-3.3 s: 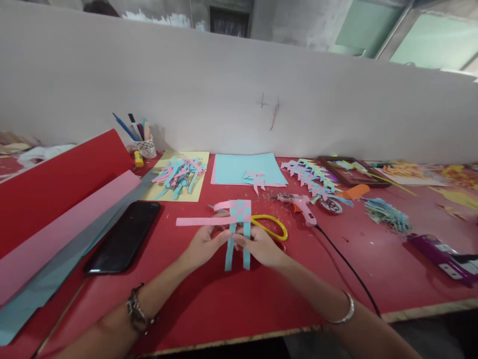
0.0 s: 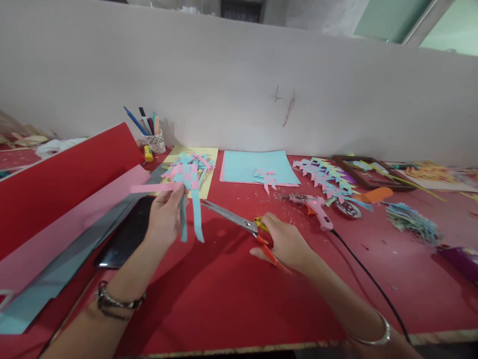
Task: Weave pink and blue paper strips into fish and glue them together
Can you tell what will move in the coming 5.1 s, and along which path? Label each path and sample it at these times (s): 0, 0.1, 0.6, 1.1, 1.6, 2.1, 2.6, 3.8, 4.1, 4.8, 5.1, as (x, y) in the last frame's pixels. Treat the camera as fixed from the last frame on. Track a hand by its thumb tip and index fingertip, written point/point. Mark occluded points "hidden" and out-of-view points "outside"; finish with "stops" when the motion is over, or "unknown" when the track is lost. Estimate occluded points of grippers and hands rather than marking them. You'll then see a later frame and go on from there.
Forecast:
woven pink and blue paper fish: (187, 177) (186, 175) (193, 180) (197, 182) (198, 183) (198, 182) (196, 180) (205, 177) (205, 177) (206, 179) (197, 176)
left hand: (183, 185)/(183, 190) (182, 184)/(182, 190) (189, 188)/(190, 193) (195, 187)/(193, 196) (192, 190)/(192, 196) (193, 186)/(190, 195) (188, 187)/(187, 192) (191, 191)/(194, 206) (192, 190)/(196, 202) (194, 192)/(196, 199) (189, 186)/(190, 195)
right hand: (253, 250)/(258, 231) (252, 248)/(259, 230) (248, 247)/(261, 235) (247, 243)/(259, 237) (249, 243)/(268, 240) (250, 243)/(273, 241) (257, 250)/(264, 235) (253, 253)/(270, 244) (253, 251)/(271, 245) (251, 248)/(274, 244) (254, 242)/(276, 240)

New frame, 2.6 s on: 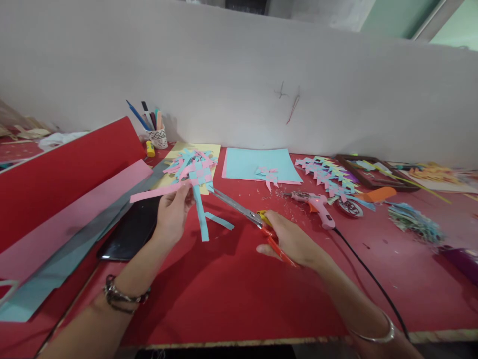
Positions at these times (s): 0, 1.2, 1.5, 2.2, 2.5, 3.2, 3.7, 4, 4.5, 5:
woven pink and blue paper fish: (199, 176) (208, 172) (209, 172) (209, 174) (200, 171) (257, 222) (260, 224) (249, 218) (209, 178) (205, 175)
scissors with red and yellow handles: (258, 220) (256, 227) (255, 227) (256, 226) (256, 222) (291, 192) (300, 193) (291, 194) (267, 213) (266, 214)
left hand: (190, 182)/(189, 187) (194, 186)/(197, 201) (195, 185)/(199, 197) (197, 186)/(199, 194) (192, 181)/(192, 190) (234, 221)/(245, 222) (247, 226)/(248, 222) (243, 228)/(237, 236) (204, 191)/(202, 194) (196, 190)/(194, 193)
right hand: (258, 246)/(266, 232) (255, 249)/(272, 240) (255, 247)/(272, 242) (252, 244)/(275, 240) (255, 239)/(277, 237) (266, 221)/(276, 221) (268, 217)/(279, 220) (264, 220)/(275, 222) (256, 229)/(272, 221) (257, 229)/(273, 224)

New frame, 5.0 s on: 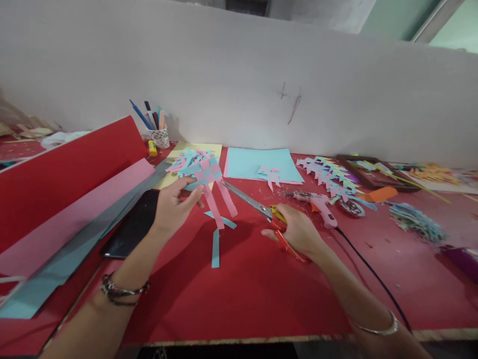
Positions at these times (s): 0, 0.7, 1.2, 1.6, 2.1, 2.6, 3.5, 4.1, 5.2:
woven pink and blue paper fish: (208, 173) (212, 176) (212, 176) (212, 176) (211, 176) (195, 167) (207, 175) (204, 173) (214, 178)
left hand: (200, 188)/(197, 191) (203, 189)/(200, 193) (204, 190)/(201, 192) (204, 189)/(202, 193) (203, 188)/(201, 190) (194, 180)/(191, 192) (198, 186)/(199, 193) (199, 186)/(199, 189) (207, 189)/(207, 193)
right hand: (259, 228)/(276, 223) (260, 232)/(282, 228) (263, 234)/(282, 229) (263, 233)/(283, 230) (264, 233)/(285, 231) (265, 235)/(284, 231) (262, 241)/(277, 230) (262, 244)/(272, 226) (264, 237)/(278, 233)

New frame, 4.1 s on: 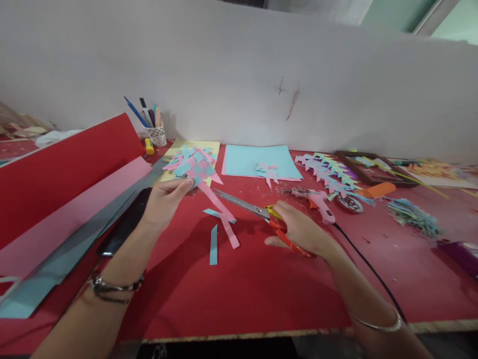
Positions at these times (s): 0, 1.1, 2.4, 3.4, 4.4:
woven pink and blue paper fish: (201, 171) (211, 176) (200, 170) (250, 209) (259, 207)
bunch of pink and blue paper offcuts: (218, 223) (218, 223) (218, 223) (218, 223) (233, 235)
left hand: (196, 184)/(196, 186) (204, 186)/(205, 191) (197, 182)/(192, 195) (240, 222)/(242, 228) (226, 234)/(227, 231)
right hand: (261, 241)/(270, 223) (263, 234)/(277, 230) (265, 220)/(283, 224) (261, 216)/(266, 230) (275, 210)/(261, 205)

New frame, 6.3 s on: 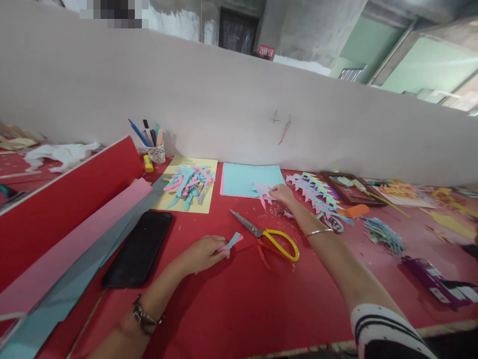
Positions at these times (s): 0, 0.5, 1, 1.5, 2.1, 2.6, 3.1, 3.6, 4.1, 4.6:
long pink paper sheet: (81, 240) (81, 240) (81, 240) (81, 240) (90, 233) (87, 246) (189, 268) (216, 299) (217, 254) (207, 294)
bunch of pink and blue paper offcuts: (231, 243) (225, 229) (203, 190) hidden hidden hidden hidden hidden hidden hidden
left hand: (229, 251)/(224, 261) (227, 235)/(219, 250) (199, 200)/(203, 204) (186, 175)/(187, 167) (120, 207)/(108, 204) (98, 221)/(93, 225) (170, 282)/(181, 280) (168, 298)/(194, 283) (179, 263)/(185, 246) (175, 259)/(176, 250)
right hand: (265, 192)/(269, 196) (276, 195)/(274, 201) (267, 238)/(262, 246) (270, 241)/(264, 248) (267, 241)/(263, 248) (266, 239)/(263, 244) (224, 315)/(224, 268) (229, 322)/(224, 295) (234, 271)/(216, 269) (216, 285)/(196, 293)

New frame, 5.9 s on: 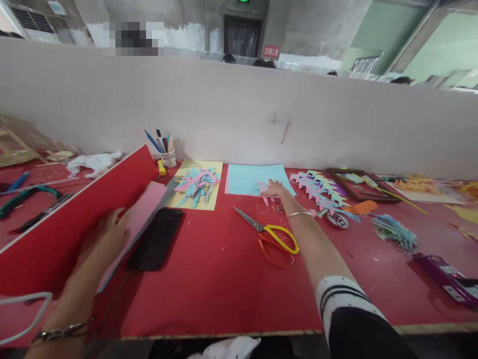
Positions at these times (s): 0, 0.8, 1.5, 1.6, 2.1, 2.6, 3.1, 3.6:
woven pink and blue paper fish: (265, 187) (238, 186) (206, 231) (204, 228) (206, 225) (218, 234) (221, 241) (222, 255)
woven pink and blue paper fish: (264, 189) (242, 191) (241, 238) (239, 239) (240, 239) (235, 242) (233, 248) (231, 257)
right hand: (260, 193)/(266, 184) (241, 188)/(243, 190) (240, 229)/(239, 231) (239, 231)/(239, 233) (241, 226)/(240, 225) (229, 229)/(230, 236) (229, 234)/(231, 240) (224, 243)/(233, 251)

